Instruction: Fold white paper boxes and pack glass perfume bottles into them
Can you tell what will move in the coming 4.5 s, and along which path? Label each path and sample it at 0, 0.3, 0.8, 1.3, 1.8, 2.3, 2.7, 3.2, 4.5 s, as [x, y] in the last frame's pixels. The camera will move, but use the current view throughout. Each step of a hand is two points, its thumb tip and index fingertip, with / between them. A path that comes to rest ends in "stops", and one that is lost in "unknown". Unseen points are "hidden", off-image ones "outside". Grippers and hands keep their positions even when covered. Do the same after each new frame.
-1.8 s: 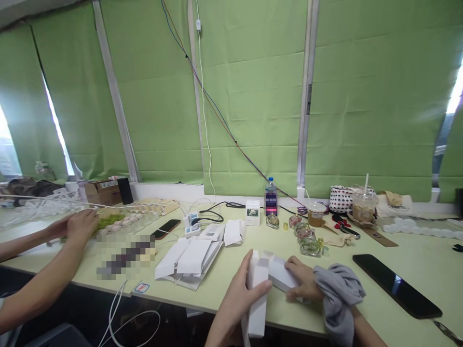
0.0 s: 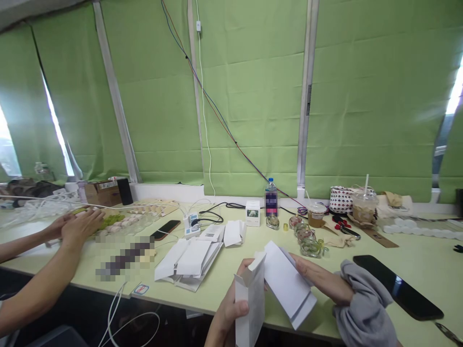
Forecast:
white printed paper box: [250, 304] [250, 307] [254, 306] [271, 301] [289, 310] [292, 310] [265, 304] [271, 306] [265, 272]
white folded paper insert: [289, 283] [292, 289] [292, 291] [295, 284] [293, 273] [290, 266] [291, 263] [291, 278] [302, 250]
left hand: [246, 305]/[257, 264] [243, 311]/[263, 271] [256, 325]/[263, 273] [284, 345]/[275, 275] outside/[289, 282] [285, 343]/[289, 281] [268, 323]/[274, 276] [265, 301]/[273, 276] [265, 281]/[256, 246]
right hand: [296, 258]/[278, 253] [295, 250]/[275, 244] [286, 257]/[278, 254] [289, 256]/[284, 252] [296, 277]/[283, 263] [303, 271]/[286, 262] [293, 257]/[292, 247] [289, 272]/[280, 259] [317, 244]/[320, 225]

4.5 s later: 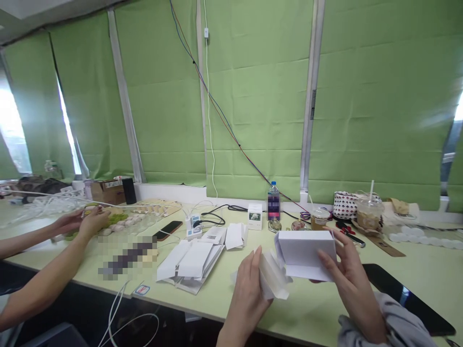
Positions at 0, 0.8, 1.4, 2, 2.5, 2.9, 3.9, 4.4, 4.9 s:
white printed paper box: [268, 276] [261, 280] [255, 278] [253, 276] [252, 277] [253, 276] [269, 279] [272, 269] [275, 272]
white folded paper insert: [306, 254] [295, 270] [281, 270] [281, 272] [277, 275] [272, 273] [277, 287] [273, 266] [278, 263]
left hand: [267, 285]/[259, 248] [270, 282]/[270, 254] [270, 280]/[264, 254] [259, 278]/[265, 258] [259, 279]/[264, 259] [261, 279]/[271, 271] [271, 286]/[268, 266] [285, 278]/[258, 247] [283, 283]/[263, 247]
right hand: [322, 249]/[324, 229] [298, 262]/[293, 243] [287, 282]/[277, 248] [284, 270]/[287, 267] [281, 273]/[284, 291] [279, 276]/[277, 288] [283, 274]/[280, 280] [287, 267]/[280, 253] [293, 256]/[285, 246]

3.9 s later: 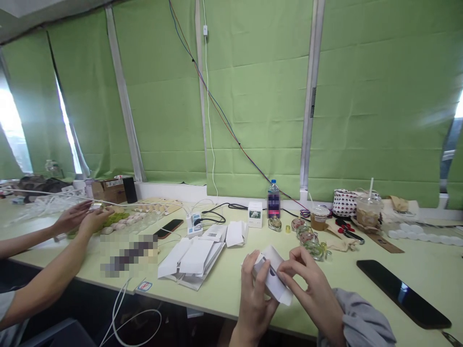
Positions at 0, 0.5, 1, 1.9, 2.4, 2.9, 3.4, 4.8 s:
white printed paper box: [269, 276] [272, 266] [275, 269] [265, 267] [267, 268] [257, 257] [260, 259] [267, 270]
white folded paper insert: [276, 280] [273, 261] [278, 258] [287, 266] [289, 263] [302, 241] [299, 269] [299, 269]
left hand: [271, 282]/[269, 263] [285, 274]/[259, 245] [283, 280]/[263, 245] [268, 274]/[276, 272] [272, 277]/[276, 269] [259, 272]/[247, 243] [264, 273]/[244, 242] [272, 282]/[263, 258]
right hand: [283, 270]/[280, 277] [287, 264]/[280, 250] [292, 253]/[285, 244] [285, 266]/[284, 276] [286, 262]/[288, 277] [321, 234]/[317, 240] [298, 255]/[299, 257] [277, 272]/[266, 245]

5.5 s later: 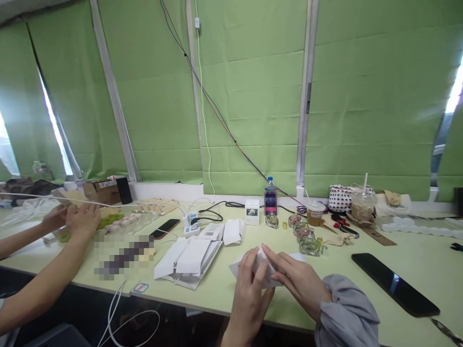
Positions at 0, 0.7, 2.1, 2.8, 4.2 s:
white printed paper box: [259, 270] [268, 266] [256, 276] [255, 282] [255, 282]
white folded paper insert: [297, 259] hidden [285, 269] [302, 266] [290, 285]
left hand: [263, 276]/[269, 260] [292, 306]/[299, 300] [262, 287]/[238, 253] [295, 306]/[285, 279] [293, 319]/[278, 262]
right hand: [275, 271]/[262, 244] [282, 266]/[284, 271] [293, 281]/[281, 254] [309, 291]/[292, 247] [302, 268]/[290, 258]

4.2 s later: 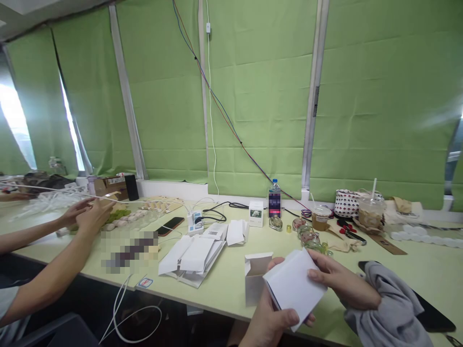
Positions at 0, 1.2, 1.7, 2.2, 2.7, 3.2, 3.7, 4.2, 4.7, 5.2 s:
white printed paper box: [258, 281] [278, 289] [288, 292] [289, 292] [286, 292] [285, 292] [286, 295] [287, 292] [281, 290] [277, 284]
white folded paper insert: [295, 287] [310, 255] [300, 258] [305, 270] [293, 277] [292, 271] [293, 272] [293, 270] [284, 272] [278, 272]
left hand: [299, 321]/[282, 263] [274, 289]/[272, 265] [283, 296]/[281, 267] [286, 300]/[280, 271] [285, 302]/[277, 283] [284, 301]/[277, 286] [284, 301]/[281, 287] [283, 299]/[278, 287] [281, 293]/[274, 281] [276, 282]/[268, 269]
right hand: [308, 271]/[295, 260] [324, 248]/[321, 244] [319, 248]/[315, 248] [329, 263]/[318, 263] [306, 268]/[297, 273] [311, 261]/[297, 259] [311, 261]/[297, 255] [311, 258]/[300, 256] [300, 268]/[294, 273] [292, 281]/[285, 282]

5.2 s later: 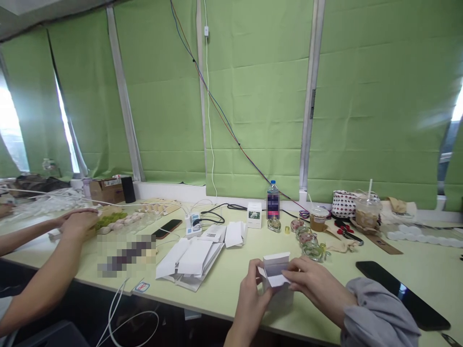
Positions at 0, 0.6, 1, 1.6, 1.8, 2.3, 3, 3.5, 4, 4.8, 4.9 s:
white printed paper box: [276, 286] [280, 286] [279, 282] [278, 278] [276, 271] [273, 258] stops
white folded paper insert: [276, 274] [279, 276] [279, 274] [279, 265] [276, 257] [273, 246] stops
small silver spray nozzle: [328, 256] [328, 256] [328, 256] [328, 256] [328, 256] [328, 256] [331, 257] [331, 262] [334, 262] [330, 268] [330, 268]
left hand: [275, 284]/[267, 271] [266, 266]/[265, 272] [270, 267]/[269, 252] [272, 290]/[253, 246] [268, 283]/[253, 243] [265, 274]/[263, 255] [309, 256]/[310, 239] [310, 265]/[312, 246] [310, 263]/[313, 247] [308, 262]/[310, 246] [308, 261]/[309, 246]
right hand: [291, 282]/[284, 284] [297, 277]/[289, 284] [297, 277]/[280, 253] [293, 280]/[281, 254] [299, 262]/[292, 242] [338, 255]/[332, 252] [332, 263]/[325, 258] [333, 269]/[330, 264] [333, 262]/[328, 258] [335, 260]/[336, 263] [334, 262]/[335, 264]

